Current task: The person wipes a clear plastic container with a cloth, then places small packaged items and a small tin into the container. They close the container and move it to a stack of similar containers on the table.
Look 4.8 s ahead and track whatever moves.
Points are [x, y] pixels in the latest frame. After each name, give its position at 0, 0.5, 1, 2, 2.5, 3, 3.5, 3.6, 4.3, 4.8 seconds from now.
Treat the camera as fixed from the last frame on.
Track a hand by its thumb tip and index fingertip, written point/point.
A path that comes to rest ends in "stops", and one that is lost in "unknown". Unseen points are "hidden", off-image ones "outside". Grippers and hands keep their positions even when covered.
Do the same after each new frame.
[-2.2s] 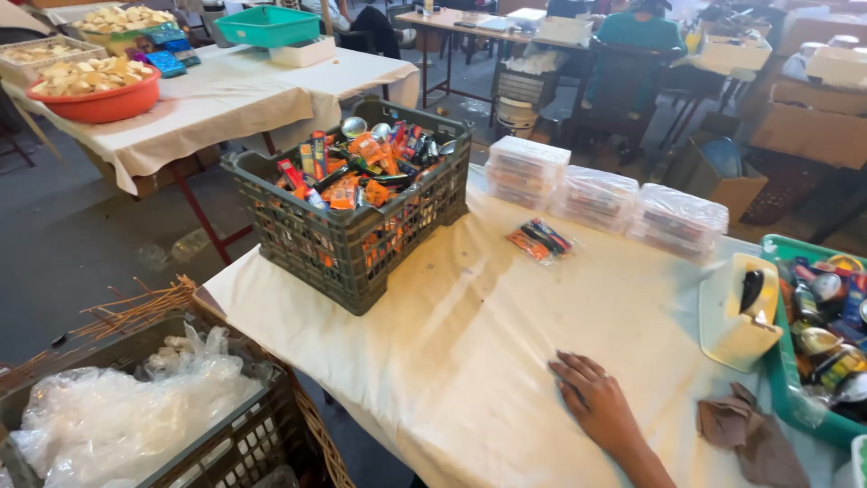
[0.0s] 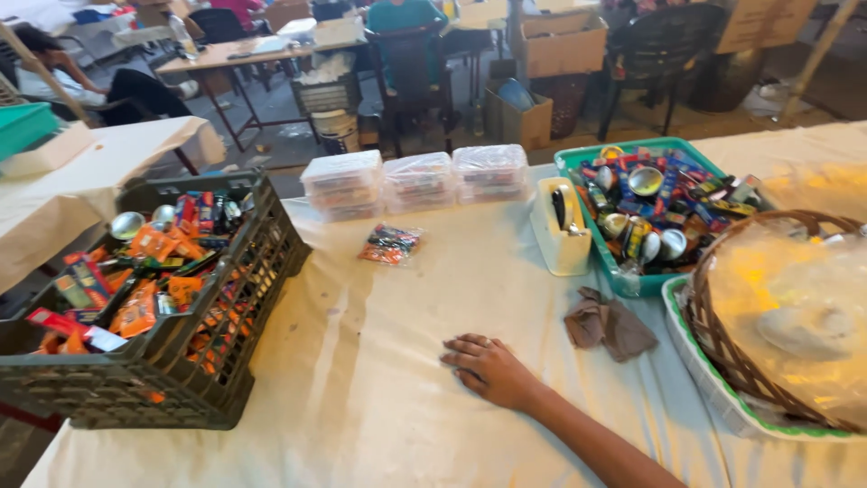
clear plastic container: hidden hidden [472, 335] [490, 326] [499, 313] [511, 314] [541, 335] [543, 337] [527, 329] [538, 347]
crumpled brown cloth: [587, 320] [587, 320] [591, 311] [501, 343] [535, 315] [512, 322] [527, 359] [531, 360] [546, 307] [555, 324]
flat brown cloth: [627, 332] [627, 332] [624, 312] hidden hidden hidden hidden hidden [541, 358] [541, 358]
right hand: [460, 375]/[445, 360] [469, 376]/[454, 360] [566, 319]/[568, 292] [478, 380]/[477, 354] [509, 322]/[537, 279] [510, 322]/[508, 284] [529, 323]/[527, 327] [534, 322]/[535, 331] [559, 283]/[559, 285] [563, 292]/[574, 304]

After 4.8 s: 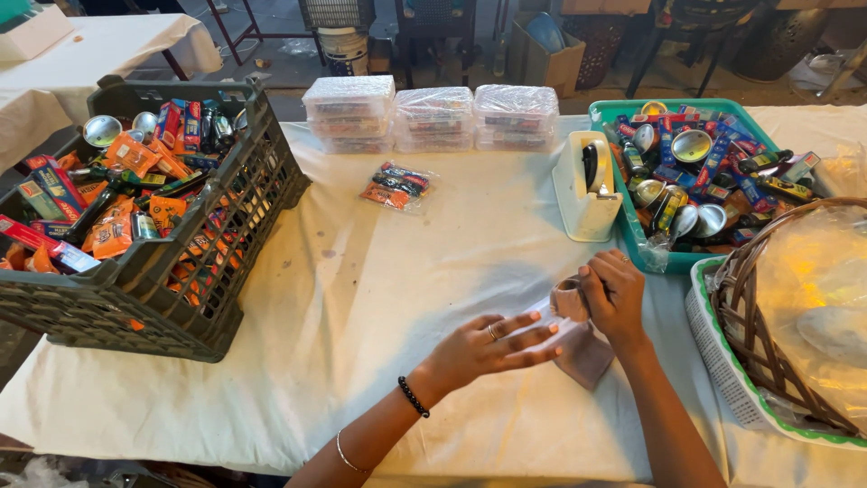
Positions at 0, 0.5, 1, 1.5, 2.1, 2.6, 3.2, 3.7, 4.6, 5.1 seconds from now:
clear plastic container: [549, 319] [530, 299] [526, 276] [516, 280] [521, 286] [522, 288] [526, 276] [530, 276] [519, 266] [520, 281]
crumpled brown cloth: [572, 298] [554, 270] [489, 321] [521, 291] [548, 272] [529, 283] [499, 295] [512, 286] [499, 289] [538, 268]
left hand: [515, 338]/[561, 348] [505, 342]/[526, 297] [491, 325]/[466, 257] [505, 334]/[473, 266] [506, 335]/[498, 283] [499, 330]/[502, 286] [500, 329]/[479, 269] [496, 325]/[487, 278] [491, 320]/[482, 273] [497, 324]/[505, 301]
right hand: [584, 265]/[593, 278] [555, 268]/[563, 238] [488, 318]/[481, 274] [517, 301]/[516, 276] [539, 279]/[556, 240] [524, 288]/[540, 238] [498, 317]/[490, 280] [479, 334]/[483, 280] [478, 330]/[489, 275] [528, 280]/[548, 236]

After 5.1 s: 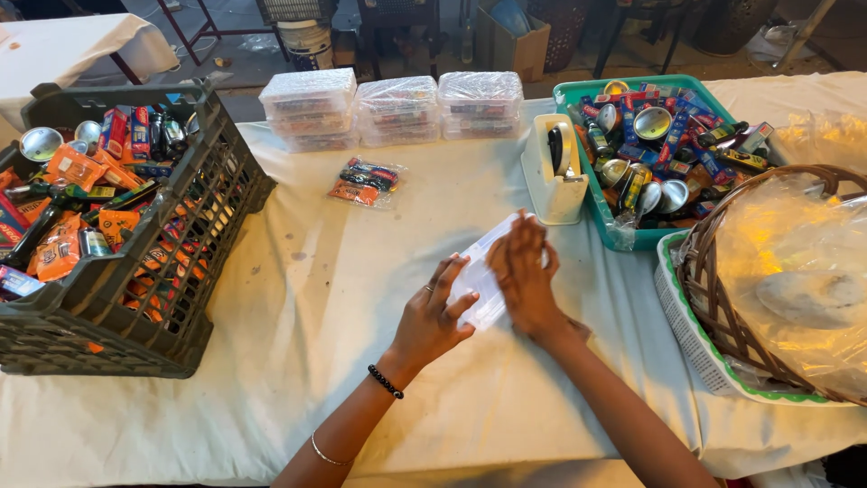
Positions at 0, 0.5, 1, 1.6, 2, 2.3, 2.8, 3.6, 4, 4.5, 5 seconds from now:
clear plastic container: [489, 271] [486, 269] [501, 288] [514, 284] [495, 280] [492, 287] [496, 288] [498, 291] [491, 293] [448, 308] [472, 292]
crumpled brown cloth: [507, 258] [497, 273] [520, 263] [553, 228] [549, 241] [544, 247] [547, 246] [553, 250] [545, 256] [459, 321] [499, 291]
left hand: [470, 317]/[474, 293] [466, 317]/[480, 288] [469, 323]/[522, 329] [483, 332]/[509, 332] [433, 301]/[466, 269] [433, 308]/[464, 267] [435, 314]/[458, 260] [471, 312]/[463, 270] [464, 308]/[456, 269] [449, 289]/[452, 257] [437, 301]/[467, 276]
right hand: [498, 270]/[515, 225] [482, 292]/[504, 241] [519, 265]/[494, 261] [563, 230]/[535, 224] [533, 245]/[533, 242] [532, 251]/[535, 234] [531, 249]/[536, 237] [534, 252]/[539, 238] [528, 253]/[538, 236] [472, 329]/[466, 310] [481, 299]/[468, 273]

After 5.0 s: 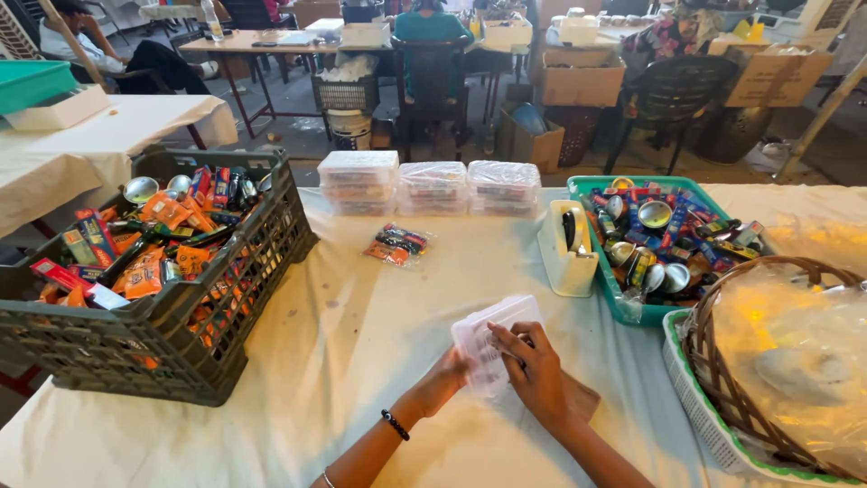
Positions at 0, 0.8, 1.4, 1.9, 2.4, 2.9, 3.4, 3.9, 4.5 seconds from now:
clear plastic container: [497, 343] [508, 333] [510, 334] [499, 342] [503, 338] [506, 323] [501, 336] [495, 330] [506, 334]
crumpled brown cloth: [522, 343] [561, 313] [548, 303] [540, 307] [533, 310] [514, 321] [493, 321] [519, 319] [485, 354]
left hand: [465, 347]/[492, 328] [490, 366]/[487, 318] [497, 367]/[492, 319] [495, 365]/[487, 321] [499, 368]/[487, 327] [491, 365]/[473, 334] [484, 348]/[465, 312] [458, 326]/[454, 315] [455, 321]/[460, 317]
right hand: [505, 350]/[495, 324] [544, 323]/[545, 294] [564, 312]/[547, 305] [533, 325]/[517, 309] [513, 354]/[523, 306] [480, 405]/[475, 354] [492, 357]/[488, 310] [503, 352]/[506, 313] [483, 384]/[469, 360]

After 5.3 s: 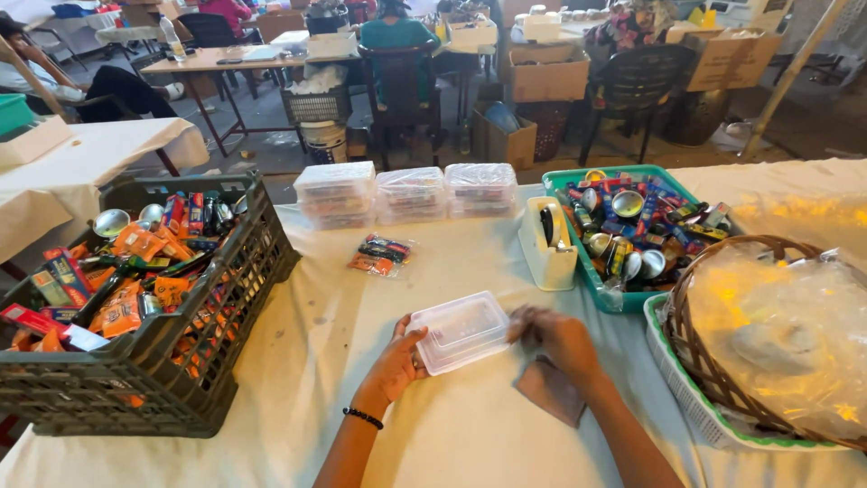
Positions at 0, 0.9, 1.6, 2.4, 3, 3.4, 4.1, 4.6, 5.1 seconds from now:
clear plastic container: [459, 332] [495, 328] [484, 317] [494, 327] [489, 326] [484, 324] [474, 324] [454, 309] [456, 308]
crumpled brown cloth: [526, 327] [548, 300] [530, 329] [554, 304] [525, 298] [511, 309] [489, 311] [479, 319] [504, 322]
left hand: [423, 330]/[415, 316] [471, 362]/[462, 324] [473, 359]/[462, 325] [478, 364]/[469, 328] [483, 372]/[487, 338] [487, 371]/[475, 325] [490, 367]/[462, 321] [478, 353]/[458, 318] [464, 358]/[470, 330]
right hand: [531, 333]/[518, 317] [524, 328]/[538, 280] [515, 319]/[513, 313] [533, 316]/[543, 283] [533, 322]/[537, 275] [523, 333]/[513, 289] [500, 342]/[500, 303] [492, 356]/[479, 322] [512, 347]/[490, 312]

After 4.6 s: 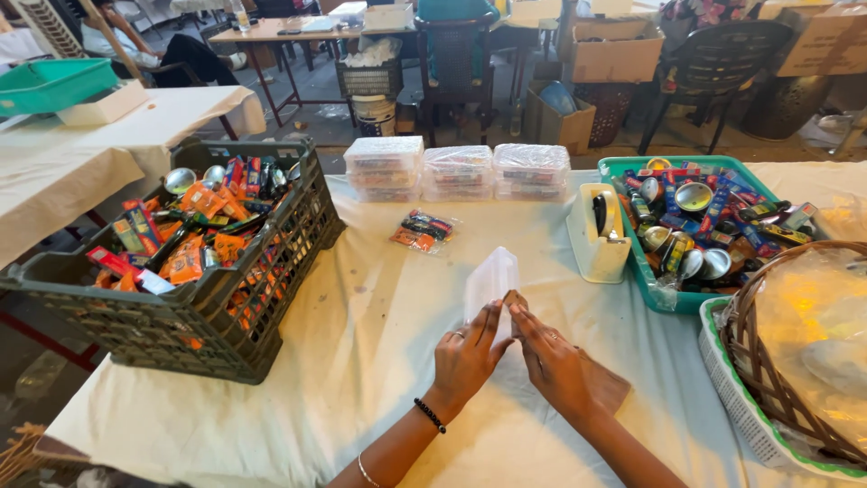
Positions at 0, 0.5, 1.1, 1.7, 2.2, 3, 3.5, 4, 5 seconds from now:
clear plastic container: [490, 291] [492, 291] [493, 292] [493, 292] [493, 292] [498, 300] [499, 306] [507, 301] [531, 306]
crumpled brown cloth: [515, 304] [541, 310] [540, 316] [541, 314] [542, 313] [559, 338] [531, 312] [543, 300] [536, 317]
left hand: [511, 338]/[493, 300] [496, 342]/[504, 314] [431, 320]/[373, 305] [406, 338]/[367, 295] [456, 334]/[456, 278] [514, 332]/[507, 295] [462, 306]/[445, 305] [484, 330]/[481, 309] [514, 358]/[510, 328]
right hand: [526, 343]/[516, 307] [547, 335]/[527, 298] [551, 344]/[531, 301] [550, 346]/[530, 301] [550, 343]/[531, 303] [567, 332]/[567, 297] [520, 341]/[523, 300] [549, 326]/[543, 308] [544, 341]/[531, 316]

